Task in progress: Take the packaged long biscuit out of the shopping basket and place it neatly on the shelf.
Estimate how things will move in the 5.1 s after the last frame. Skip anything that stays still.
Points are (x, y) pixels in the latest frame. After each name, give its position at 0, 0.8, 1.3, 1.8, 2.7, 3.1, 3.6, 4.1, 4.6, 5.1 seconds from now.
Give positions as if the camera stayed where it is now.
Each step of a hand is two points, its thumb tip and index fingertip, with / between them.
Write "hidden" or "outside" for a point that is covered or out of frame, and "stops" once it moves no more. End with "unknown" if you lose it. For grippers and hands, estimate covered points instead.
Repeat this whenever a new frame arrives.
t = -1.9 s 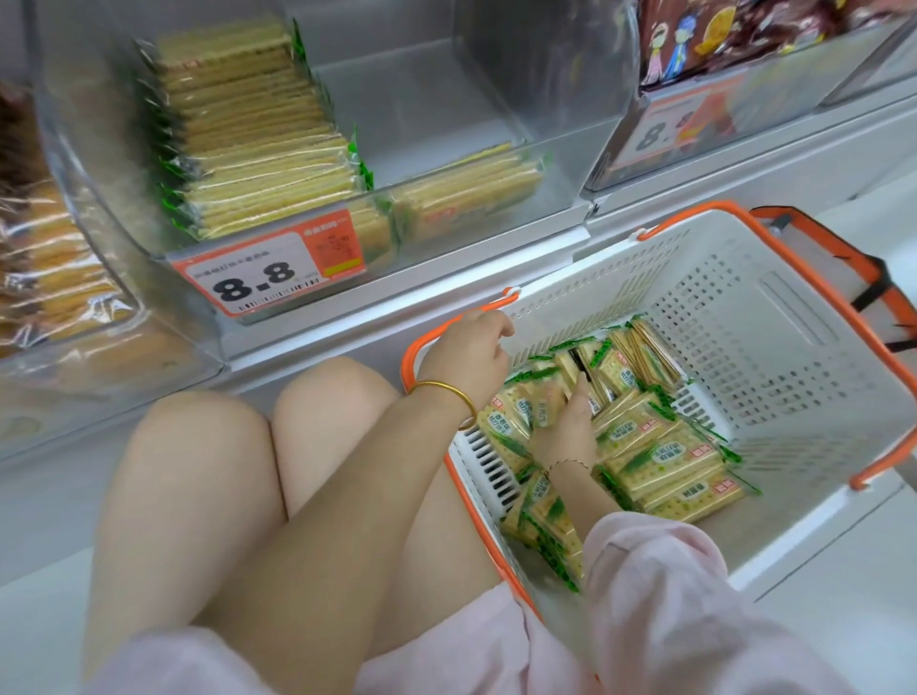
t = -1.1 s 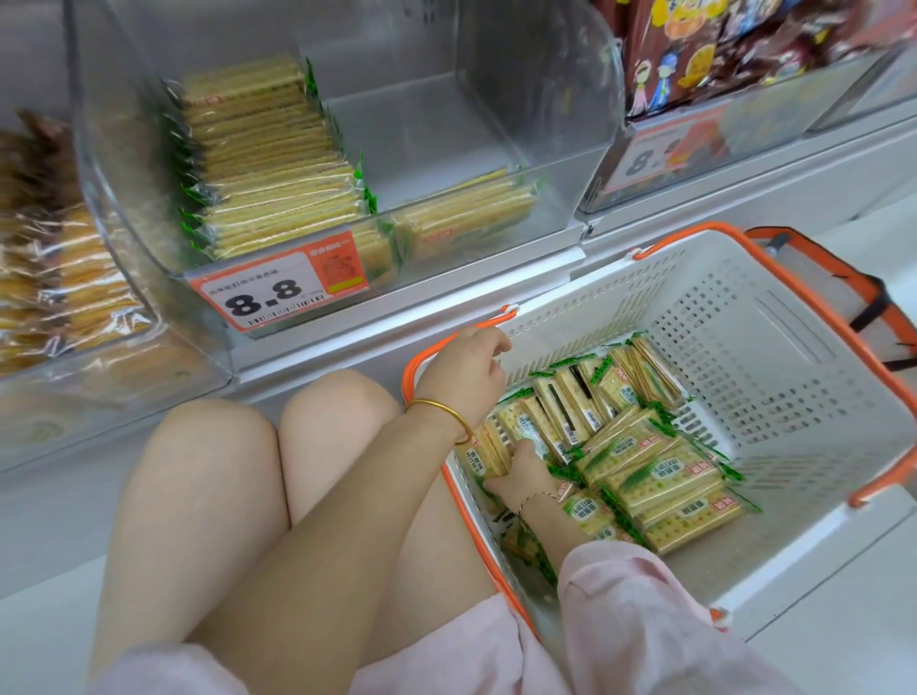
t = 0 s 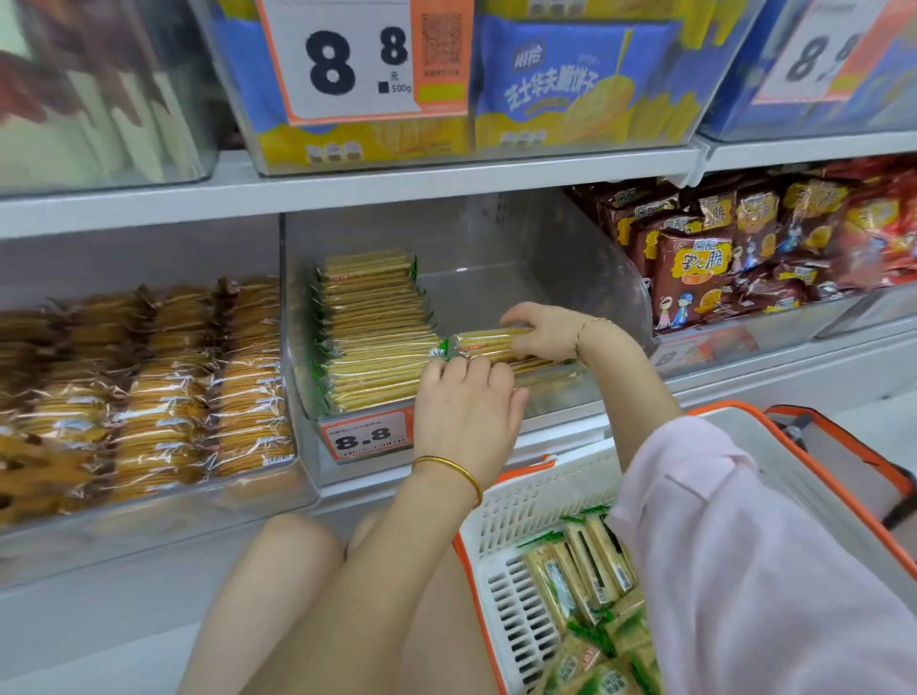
bunch of green-edged biscuit packets: (490, 345) (490, 347) (513, 356) stops
green-edged biscuit packet: hidden hidden hidden hidden (571, 597) (562, 553) (558, 551) (563, 527) (570, 534) (596, 400)
green-edged biscuit packet: hidden hidden hidden hidden outside outside outside (617, 574) (615, 546) (617, 424)
left hand: (518, 383)/(492, 399) (520, 382)/(496, 386) (514, 393)/(512, 375) (557, 529)/(579, 520) (570, 598)/(559, 547) (529, 521)/(530, 496) (535, 519)/(530, 504) (536, 548)/(535, 499) (558, 569)/(565, 528) (610, 451)/(596, 392)
right hand: (509, 347)/(499, 325) (502, 337)/(494, 321) (549, 326)/(537, 294) (658, 655)/(622, 610) (545, 630)/(564, 573) (562, 659)/(572, 639) (563, 675)/(580, 615) (617, 598)/(676, 560) (625, 561)/(629, 518) (602, 472)/(610, 420)

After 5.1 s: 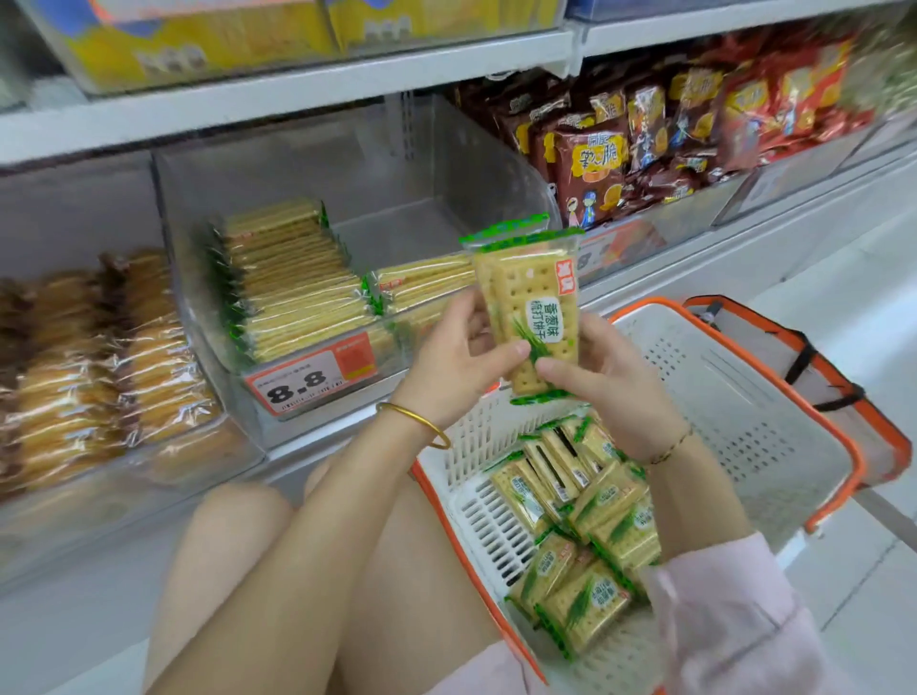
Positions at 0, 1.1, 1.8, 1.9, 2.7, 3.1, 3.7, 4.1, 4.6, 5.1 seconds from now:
green-edged biscuit packet: (502, 287) (420, 264) (430, 265) stops
green-edged biscuit packet: (533, 315) (412, 258) (409, 243) (415, 258) (422, 253) stops
green-edged biscuit packet: hidden hidden hidden hidden hidden (605, 503) (600, 512) (592, 529) (490, 506) (507, 442)
green-edged biscuit packet: hidden hidden hidden hidden hidden hidden hidden hidden (525, 529) (580, 436)
left hand: (533, 344)/(514, 295) (406, 270)/(398, 271) (410, 274)/(405, 268) (408, 274)/(404, 270) (410, 268)/(406, 269) (502, 422)/(513, 406) (483, 429)/(504, 416) (488, 429)/(506, 419) (528, 433)/(546, 454) (506, 414)/(524, 419)
right hand: (530, 366)/(530, 317) (423, 241)/(420, 248) (448, 222)/(439, 229) (442, 232)/(433, 239) (473, 210)/(451, 197) (602, 417)/(583, 405) (627, 570)/(570, 484) (604, 586)/(570, 510) (516, 542)/(487, 475) (540, 451)/(588, 394)

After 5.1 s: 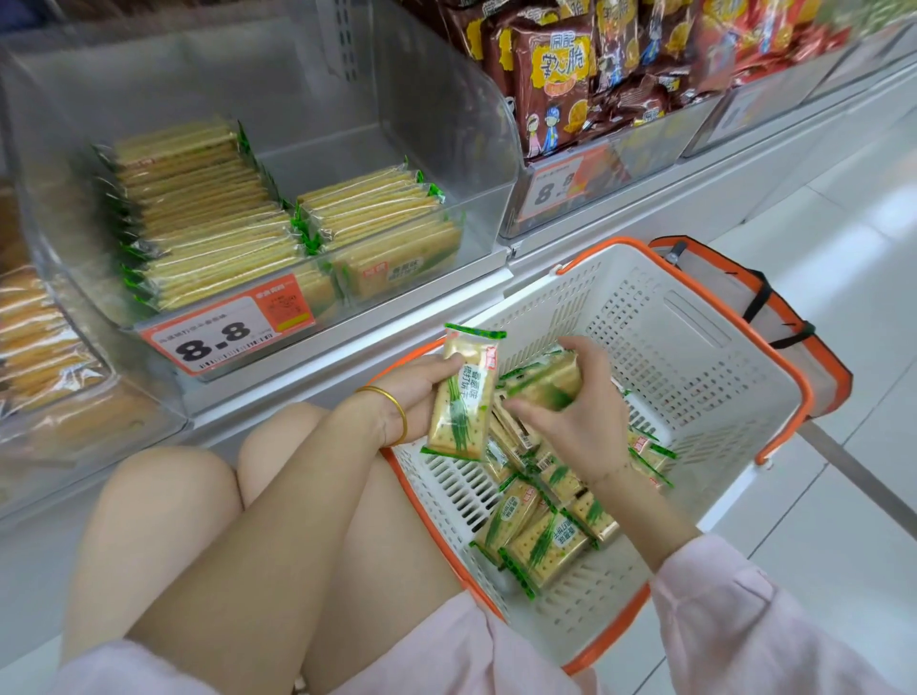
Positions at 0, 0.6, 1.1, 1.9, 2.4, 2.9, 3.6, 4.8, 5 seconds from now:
green-edged biscuit packet: (464, 394) (461, 392) (458, 381) (462, 356) (401, 81) (326, 165) (331, 181) (345, 169) (345, 169)
green-edged biscuit packet: (542, 384) (508, 392) (523, 382) (491, 376) (436, 123) (323, 154) (318, 168) (335, 157) (335, 157)
left hand: (464, 365)/(484, 369) (461, 363)/(478, 358) (455, 355)/(464, 352) (477, 360)/(474, 336) (392, 147)/(364, 108) (348, 213)/(340, 201) (345, 210)/(340, 197) (464, 345)/(482, 326) (453, 377)/(480, 362)
right hand: (500, 402)/(550, 340) (514, 382)/(502, 365) (547, 363)/(566, 351) (504, 404)/(523, 379) (465, 177)/(455, 97) (371, 155)/(335, 137) (334, 157)/(332, 151) (573, 372)/(555, 363) (608, 435)/(596, 413)

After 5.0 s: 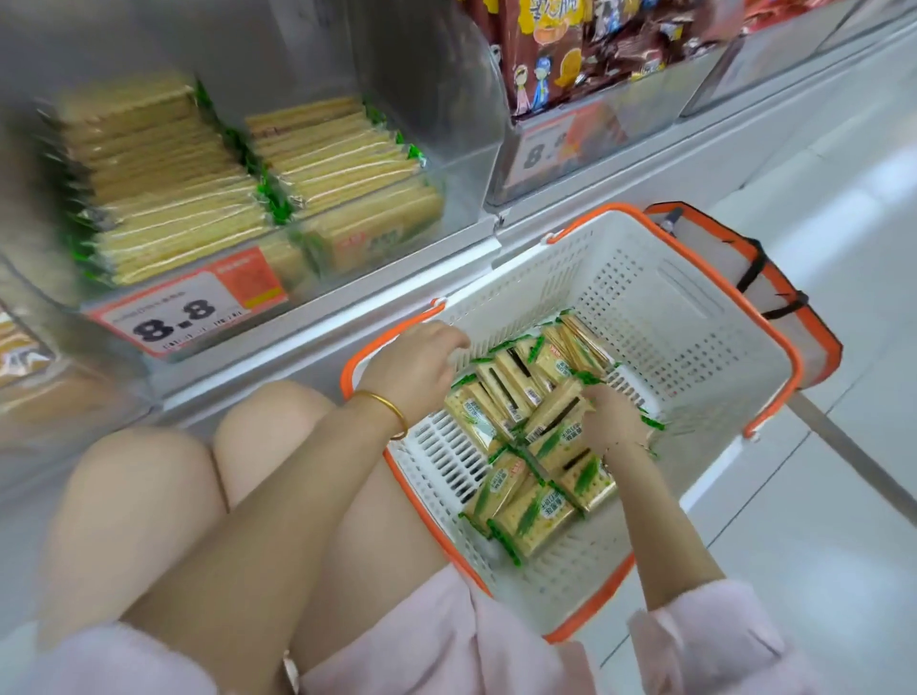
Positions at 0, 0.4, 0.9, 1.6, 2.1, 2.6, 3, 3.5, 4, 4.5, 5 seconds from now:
green-edged biscuit packet: (565, 436) (566, 446) (489, 393) (467, 364) (461, 361) (469, 351) (475, 336) (277, 78) (270, 127) (300, 114) (300, 114)
green-edged biscuit packet: (552, 408) (552, 408) (551, 413) (542, 383) (506, 359) (508, 366) (503, 343) (270, 66) (261, 113) (292, 101) (292, 101)
left hand: (438, 355)/(466, 338) (442, 361)/(462, 352) (482, 410)/(468, 404) (464, 365)/(457, 367) (468, 381)/(462, 364) (470, 372)/(471, 357) (483, 374)/(473, 335) (312, 166)/(306, 142) (311, 171)/(306, 142) (302, 113)/(310, 94) (456, 372)/(484, 366)
right hand: (596, 410)/(585, 387) (576, 434)/(594, 402) (559, 383)/(554, 355) (553, 375)/(551, 371) (522, 381)/(520, 356) (515, 373)/(532, 345) (497, 352)/(500, 326) (307, 73)/(276, 34) (268, 96)/(261, 96) (444, 130)/(398, 60) (564, 466)/(528, 435)

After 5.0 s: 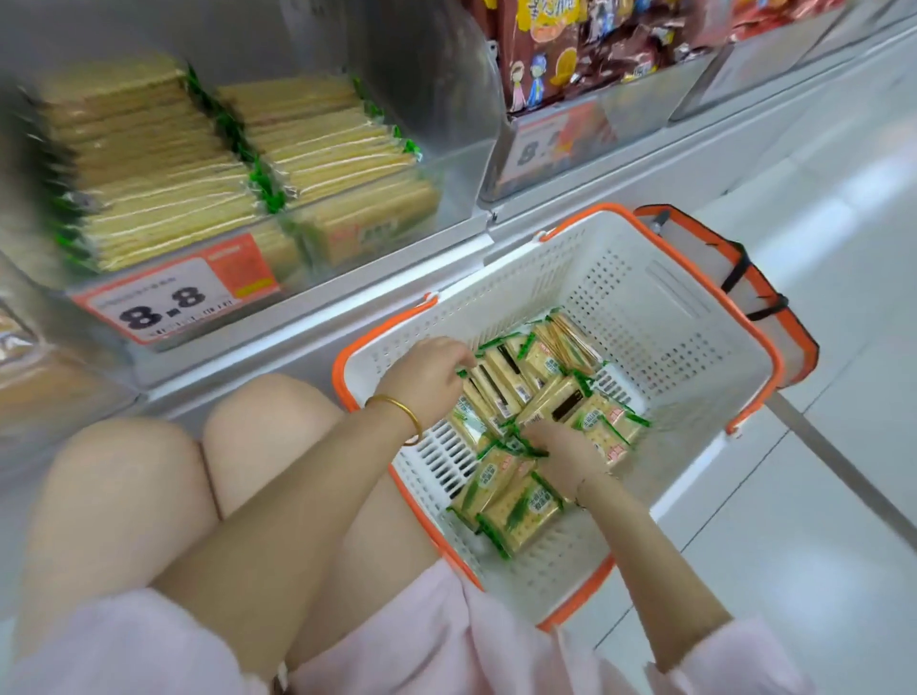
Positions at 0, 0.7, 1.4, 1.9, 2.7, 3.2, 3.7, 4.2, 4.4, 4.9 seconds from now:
pair of green-edged biscuit packets: (487, 483) (472, 489) (465, 468) (497, 379) (450, 239) (326, 56) outside (261, 47) (253, 68) (270, 73)
left hand: (448, 366)/(476, 361) (443, 372)/(463, 370) (438, 372)/(462, 371) (493, 404)/(480, 365) (406, 307)/(415, 201) (277, 126)/outside (216, 67)/(165, 14) (293, 128)/(283, 94) (293, 129)/(282, 92) (306, 125)/(301, 103)
right hand: (552, 461)/(517, 430) (489, 510)/(469, 479) (466, 498)/(462, 446) (514, 339)/(479, 357) (496, 270)/(545, 210) (377, 148)/outside (343, 25)/outside (319, 56)/(282, 0) (288, 39)/(285, 44) (339, 23)/outside

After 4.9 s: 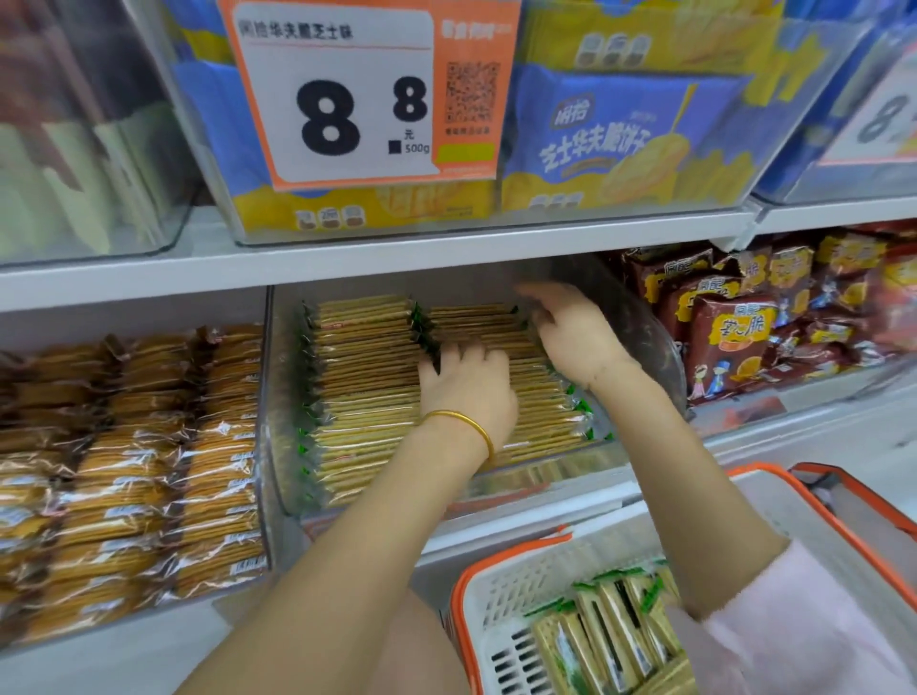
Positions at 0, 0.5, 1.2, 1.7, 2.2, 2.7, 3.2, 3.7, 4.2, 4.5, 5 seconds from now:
pair of green-edged biscuit packets: outside outside outside outside (637, 678) (659, 585) (568, 343) (503, 272) (486, 278) (483, 284) (480, 289)
left hand: (501, 377)/(497, 354) (586, 649)/(612, 641) (565, 662)/(586, 662) (586, 620)/(593, 616) (592, 616)/(599, 589) (599, 577)/(610, 467) (504, 329)/(541, 280) (463, 318)/(456, 290) (494, 324)/(467, 298) (488, 322)/(469, 297) (463, 321)/(454, 295)
right hand: (545, 307)/(523, 279) outside/(691, 692) outside outside/(608, 694) (641, 619)/(612, 592) (670, 543)/(770, 505) (561, 362)/(578, 269) (543, 289)/(548, 244) (527, 281)/(529, 248) (519, 282)/(527, 252) (503, 264)/(515, 252)

